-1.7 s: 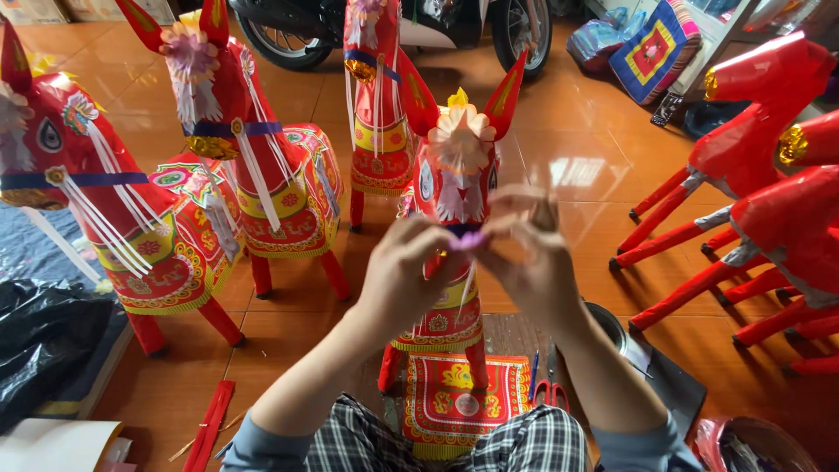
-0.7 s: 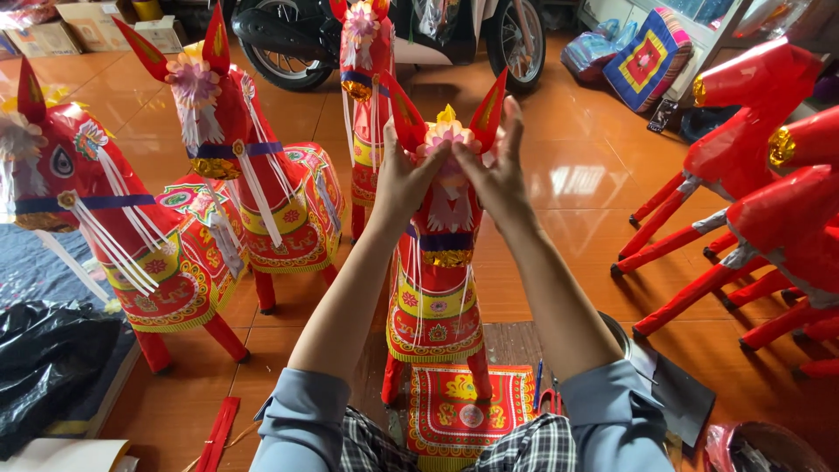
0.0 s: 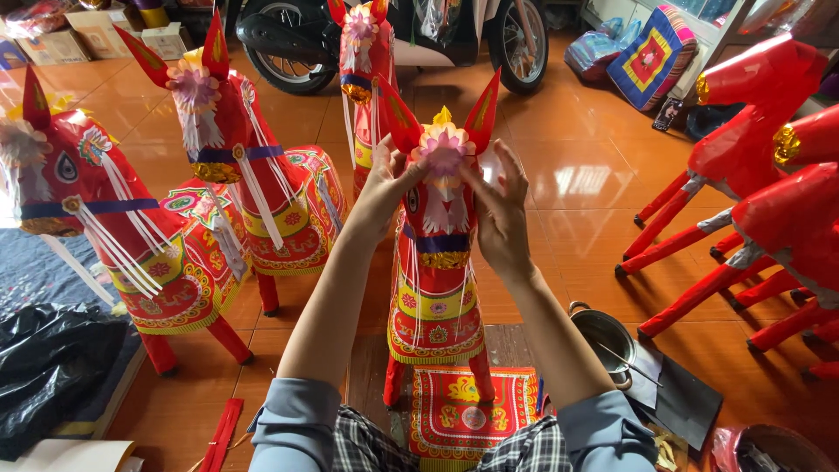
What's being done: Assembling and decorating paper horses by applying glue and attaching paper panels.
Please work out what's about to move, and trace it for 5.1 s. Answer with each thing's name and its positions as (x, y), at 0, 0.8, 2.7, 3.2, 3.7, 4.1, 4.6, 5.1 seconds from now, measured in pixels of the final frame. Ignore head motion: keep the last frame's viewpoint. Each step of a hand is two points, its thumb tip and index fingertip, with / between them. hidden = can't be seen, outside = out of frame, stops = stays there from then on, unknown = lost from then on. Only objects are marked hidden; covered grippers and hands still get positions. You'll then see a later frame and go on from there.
decorated red paper horse: (366, 121) (366, 121) (366, 121) (377, 172) (390, 180) (415, 220) (415, 285) (395, 305)
left hand: (416, 159)/(398, 136) (374, 308)/(361, 296) unknown
right hand: (487, 189)/(468, 161) (507, 322)/(501, 308) (515, 233)/(522, 229) (398, 219)/(414, 202) (416, 225)/(421, 221) (444, 290)/(450, 280) (452, 357)/(459, 341) (485, 385)/(497, 368)

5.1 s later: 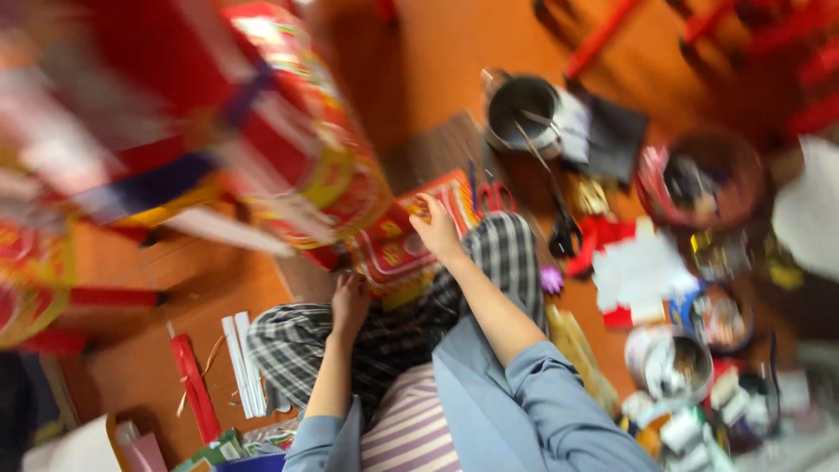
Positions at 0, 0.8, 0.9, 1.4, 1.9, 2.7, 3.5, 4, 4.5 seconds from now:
paper eye cutout: hidden hidden hidden hidden hidden (733, 311) (407, 260) (403, 253) (388, 270)
paper eye cutout: hidden hidden hidden hidden hidden (736, 314) (413, 261) (413, 254) (391, 272)
left hand: (367, 283)/(364, 278) (528, 302)/(540, 292) (527, 302)/(539, 291) (529, 304)/(542, 291) (530, 305)/(544, 290) (526, 304)/(532, 293) (418, 258)/(415, 251) (410, 262)/(408, 258) (393, 273)/(388, 277)
right hand: (409, 217)/(414, 193) (674, 316)/(672, 312) (693, 322)/(692, 321) (686, 306)/(686, 312) (712, 321)/(707, 317) (726, 304)/(714, 304) (418, 263)/(406, 257) (416, 259)/(412, 228) (416, 267)/(408, 244)

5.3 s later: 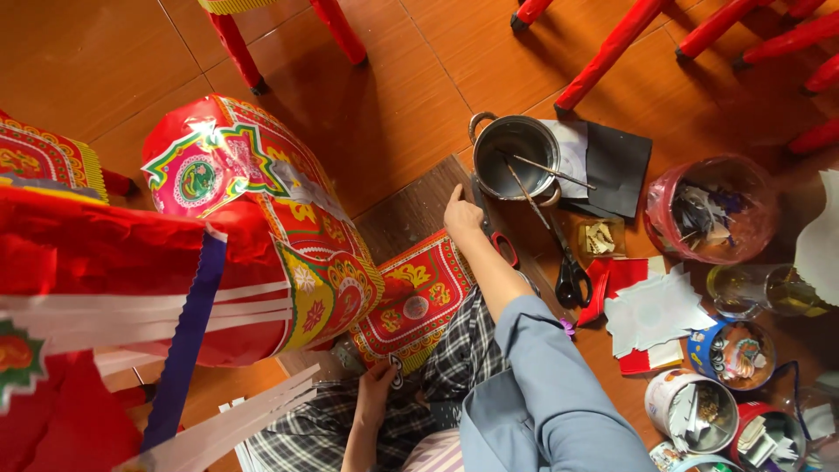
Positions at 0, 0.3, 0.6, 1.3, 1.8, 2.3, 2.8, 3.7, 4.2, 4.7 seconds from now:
paper eye cutout: (395, 366) (393, 363) (394, 363) (394, 363) (395, 360) (388, 364) (373, 390) outside outside outside
paper eye cutout: (396, 379) (394, 376) (396, 376) (397, 377) (399, 375) (392, 378) (381, 401) (329, 436) outside outside
left hand: (397, 364)/(398, 361) (396, 363)/(398, 358) (397, 362)/(398, 357) (397, 363)/(400, 361) (400, 364)/(399, 360) (393, 364)/(396, 362) (377, 386)/(381, 378) outside outside outside
right hand: (457, 216)/(462, 183) (490, 209)/(504, 177) (471, 238)/(460, 212) (469, 246)/(450, 214) (514, 239)/(523, 190) (497, 256)/(494, 222) (379, 404)/(364, 389) (328, 428)/(320, 430) outside outside

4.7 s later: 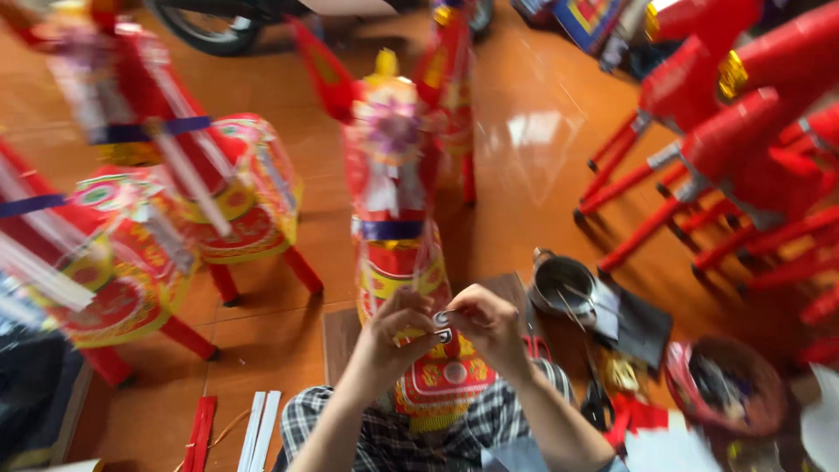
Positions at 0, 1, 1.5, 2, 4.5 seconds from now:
paper eye cutout: (443, 334) (373, 396) (349, 379) (325, 363) (338, 360)
paper eye cutout: (443, 317) (374, 399) (351, 381) (329, 363) (341, 359)
long thin glue stick: hidden (550, 303) (533, 311) (532, 230) (439, 194)
left hand: (439, 337)/(432, 336) (371, 405)/(368, 405) (375, 399)/(370, 406) (327, 369)/(325, 372) (338, 367)/(337, 368)
right hand: (446, 314)/(449, 314) (556, 334)/(557, 317) (536, 325)/(532, 325) (547, 273)/(544, 265) (517, 176)/(527, 219)

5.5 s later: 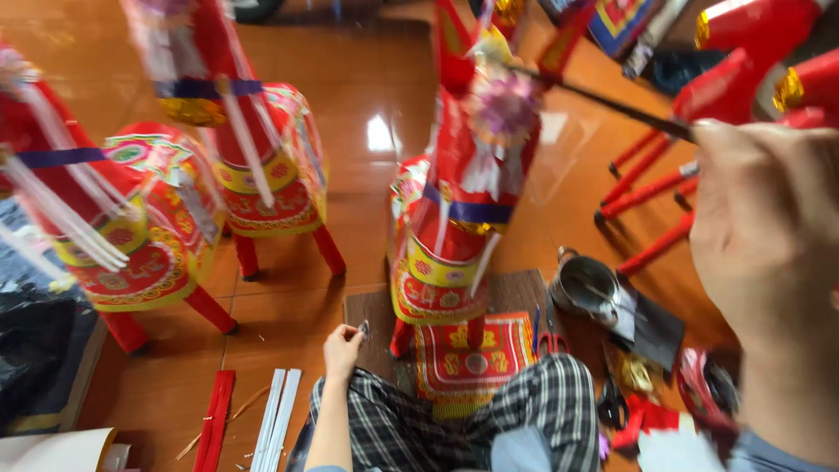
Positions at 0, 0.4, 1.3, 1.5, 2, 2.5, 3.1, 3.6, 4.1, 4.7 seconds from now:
paper eye cutout: (363, 329) (377, 344) (469, 355) (468, 329) (460, 183) (476, 144) (472, 137) (493, 136) (487, 136) (483, 140)
paper eye cutout: (366, 332) (377, 347) (477, 352) (497, 340) (513, 333) (551, 274) (553, 148) (561, 146) stops
long thin glue stick: (596, 96) (616, 297) (601, 310) stops
left hand: (363, 334)/(361, 336) (369, 351)/(367, 352) (459, 360)/(455, 362) (443, 352)/(442, 346) (443, 189)/(437, 186) (466, 145)/(449, 144) (448, 142)/(441, 139) (436, 180)/(459, 148) (438, 194)/(469, 154) (429, 162)/(467, 120)
right hand: (728, 143)/(693, 136) (624, 332)/(605, 314) (473, 353)/(468, 349) (491, 341)/(487, 337) (512, 334)/(506, 324) (546, 280)/(541, 269) (527, 147)/(541, 136) (542, 147)/(548, 142) (538, 150)/(544, 129) (553, 148)/(545, 128)

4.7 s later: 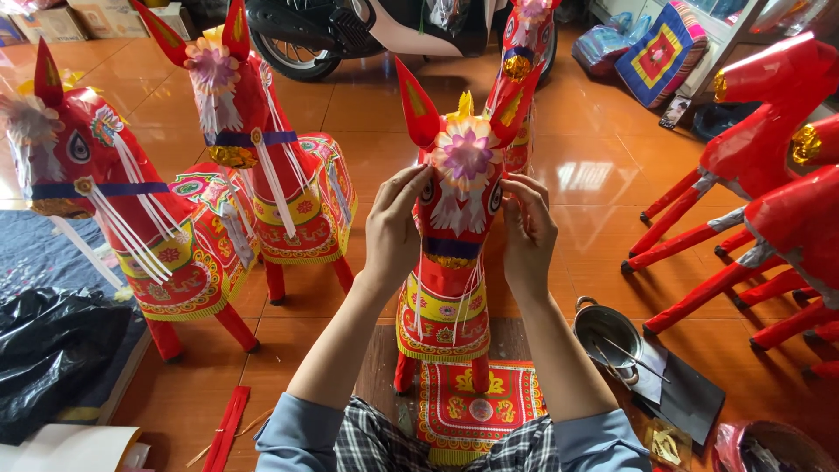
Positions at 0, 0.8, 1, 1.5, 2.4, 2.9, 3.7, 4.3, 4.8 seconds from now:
decorated red paper horse: (447, 266) (447, 266) (447, 266) (447, 266) (447, 266) (447, 266) (439, 191) (428, 124) (421, 122)
paper eye cutout: (426, 187) (428, 187) (428, 187) (428, 187) (428, 187) (428, 187) (442, 96) hidden hidden
paper eye cutout: (496, 197) (497, 197) (497, 197) (497, 197) (497, 197) (497, 197) (505, 101) hidden hidden
left hand: (401, 205)/(431, 170) (394, 216)/(410, 174) (402, 231)/(416, 194) (408, 235)/(420, 199) (391, 233)/(415, 201) (383, 379)/(374, 353) (394, 339)/(380, 341) (418, 367)/(414, 376) unknown
right hand: (513, 196)/(504, 179) (513, 205)/(511, 184) (504, 204)/(506, 189) (496, 201)/(500, 182) (510, 231)/(508, 205) (492, 358)/(487, 355) (451, 319)/(451, 307) (435, 222)/(436, 212) (437, 201)/(445, 190)

